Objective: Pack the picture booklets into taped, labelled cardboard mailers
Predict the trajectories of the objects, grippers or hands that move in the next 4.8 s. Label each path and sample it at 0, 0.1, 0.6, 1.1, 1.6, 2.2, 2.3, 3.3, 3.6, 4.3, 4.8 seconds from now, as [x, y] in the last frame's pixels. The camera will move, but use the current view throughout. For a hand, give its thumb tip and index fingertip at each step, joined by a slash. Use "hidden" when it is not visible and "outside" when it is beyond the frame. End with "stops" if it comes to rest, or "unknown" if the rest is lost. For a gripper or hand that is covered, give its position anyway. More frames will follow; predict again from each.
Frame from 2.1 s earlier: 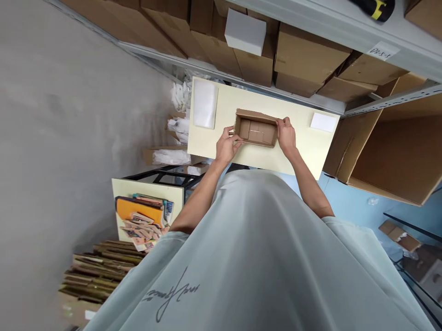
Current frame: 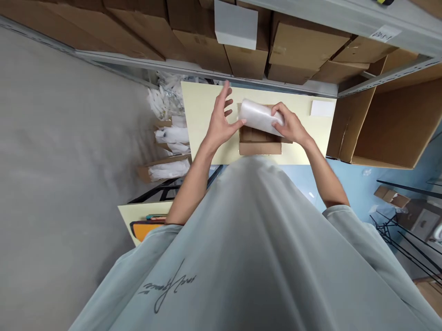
small brown cardboard mailer box: [260, 138] [260, 138] [260, 138] [260, 138] [262, 133] [266, 126] [266, 129] [262, 129] stops
white wrapped booklet pack: [262, 118] [258, 123] [261, 133] [262, 134] [262, 134] [262, 134] [262, 134] hidden hidden hidden hidden
orange and blue tape dispenser: hidden hidden hidden hidden hidden hidden hidden outside outside [263, 93] [255, 134]
left hand: [248, 120]/[236, 96] [252, 127]/[249, 111] [250, 130]/[254, 130] [238, 134]/[240, 124] [251, 159]/[247, 134] [261, 131]/[250, 103] [259, 133]/[250, 108] [257, 51]/[262, 43] outside [255, 127]/[252, 120] [230, 131]/[227, 118]
right hand: [272, 115]/[275, 111] [268, 125]/[268, 119] [267, 134]/[258, 130] [288, 132]/[287, 125] [268, 158]/[268, 139] [272, 127]/[284, 107] [275, 127]/[285, 108] [295, 55]/[296, 29] outside [256, 121]/[253, 104] [250, 151]/[250, 135]

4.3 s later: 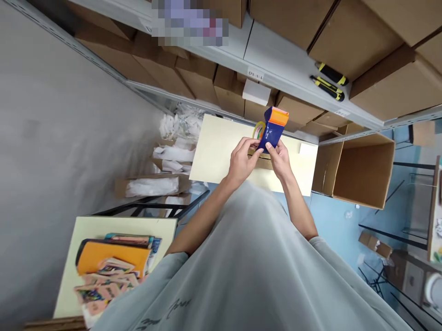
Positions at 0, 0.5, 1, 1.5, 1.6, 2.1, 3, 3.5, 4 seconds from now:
small brown cardboard mailer box: [263, 159] [263, 159] [263, 159] [263, 159] [263, 159] [263, 159] [265, 158] [272, 157] [266, 159]
orange and blue tape dispenser: [271, 129] [261, 154] [262, 162] [276, 167] [274, 162] [270, 157] [289, 163] [296, 168] [293, 168]
left hand: [262, 149]/[261, 144] [248, 146]/[245, 140] [257, 152]/[252, 154] [239, 151]/[235, 155] [240, 150]/[236, 154] [242, 154]/[240, 155] [268, 163]/[256, 146] [278, 158]/[264, 147] [269, 162]/[254, 146]
right hand: [266, 143]/[262, 135] [258, 164]/[256, 156] [261, 175]/[263, 172] [275, 175]/[282, 177] [273, 169]/[281, 171] [265, 164]/[277, 166] [286, 167]/[290, 167] [290, 173]/[296, 173] [285, 171]/[285, 170]

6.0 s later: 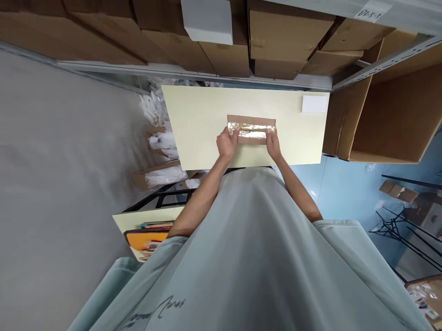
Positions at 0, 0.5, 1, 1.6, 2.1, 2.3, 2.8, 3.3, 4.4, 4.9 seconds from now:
small brown cardboard mailer box: [251, 130] [248, 127] [236, 123] [232, 127] [232, 127] [232, 127] [232, 127] [232, 127] [232, 127] [227, 125]
orange and blue tape dispenser: hidden hidden outside outside outside outside [259, 132] [266, 155] [287, 130] [285, 130]
left hand: [238, 127]/[235, 133] [227, 128]/[228, 123] [210, 137]/[219, 131] outside [223, 18]/[234, 5] [233, 113]/[238, 100] [259, 168]/[256, 158] [249, 184]/[241, 173] [241, 143]/[241, 144] [234, 134]/[231, 133]

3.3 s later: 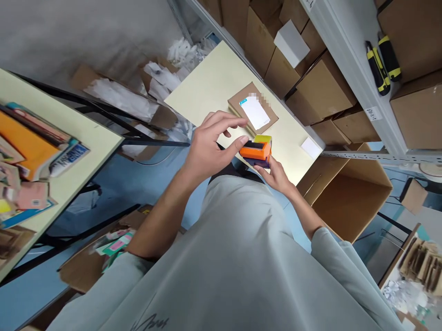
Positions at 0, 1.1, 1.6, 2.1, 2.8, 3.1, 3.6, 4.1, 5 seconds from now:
small brown cardboard mailer box: [253, 110] [253, 110] [248, 106] [252, 103] [249, 99] [240, 94] [230, 90] [229, 98] [234, 111]
orange and blue tape dispenser: [257, 152] [278, 157] [276, 156] [269, 158] [282, 151] [267, 142] [240, 140] [226, 143] [255, 144]
left hand: [246, 138]/[248, 123] [241, 132]/[240, 132] [242, 121]/[238, 120] [257, 118]/[246, 113] [244, 113]/[235, 102] [229, 104]/[226, 92] [253, 89]/[242, 74] [244, 100]/[242, 84] [249, 130]/[253, 120]
right hand: [253, 166]/[251, 154] [270, 163]/[274, 161] [270, 161]/[274, 159] [264, 162]/[268, 161] [278, 153]/[279, 152] [264, 142]/[265, 141] [238, 140]/[240, 141] [233, 148]/[230, 144] [263, 147]/[258, 144]

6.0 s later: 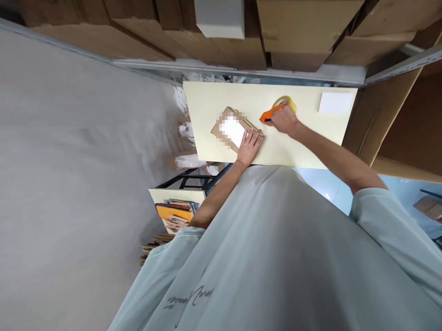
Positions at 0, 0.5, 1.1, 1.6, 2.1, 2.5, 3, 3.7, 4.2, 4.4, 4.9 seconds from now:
small brown cardboard mailer box: [236, 131] [236, 131] [235, 136] [235, 136] [237, 131] [234, 131] [240, 135] [252, 132] [259, 127] [260, 128] [276, 127]
orange and blue tape dispenser: [278, 111] [289, 98] outside outside hidden hidden hidden hidden hidden hidden hidden
left hand: [256, 143]/[265, 137] [260, 146]/[267, 137] outside [237, 111]/[239, 95] [257, 142]/[253, 131] [259, 142]/[254, 130] [236, 113]/[229, 103] [237, 123]/[239, 121] [248, 123]/[247, 127] [247, 126]/[245, 129] [256, 142]/[257, 129]
right hand: [274, 121]/[277, 120] [278, 108]/[289, 104] outside outside [266, 146]/[267, 140] [254, 129]/[250, 130] [266, 131]/[262, 138] [276, 133]/[276, 133] [271, 126]/[281, 124] [279, 126]/[278, 125] [294, 142]/[291, 134]

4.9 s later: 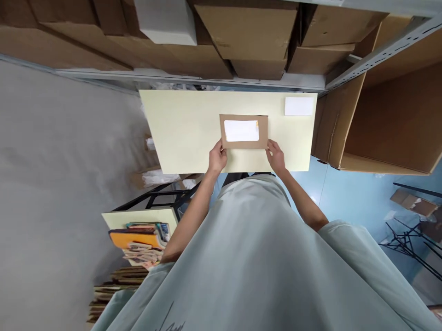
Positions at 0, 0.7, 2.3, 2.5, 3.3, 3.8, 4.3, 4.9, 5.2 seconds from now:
white shipping label with yellow corner: [299, 106] [300, 104] [276, 105] [279, 105] [275, 103] [245, 139] [134, 189] outside [32, 166]
left hand: [226, 148]/[226, 136] [284, 113]/[284, 112] unknown
right hand: [266, 146]/[262, 139] [308, 108]/[305, 111] [278, 104]/[281, 97] [280, 104]/[282, 97] [278, 104]/[282, 96] [277, 112]/[271, 116] [217, 157]/[233, 154] [163, 154]/[204, 156] [192, 144]/[221, 151]

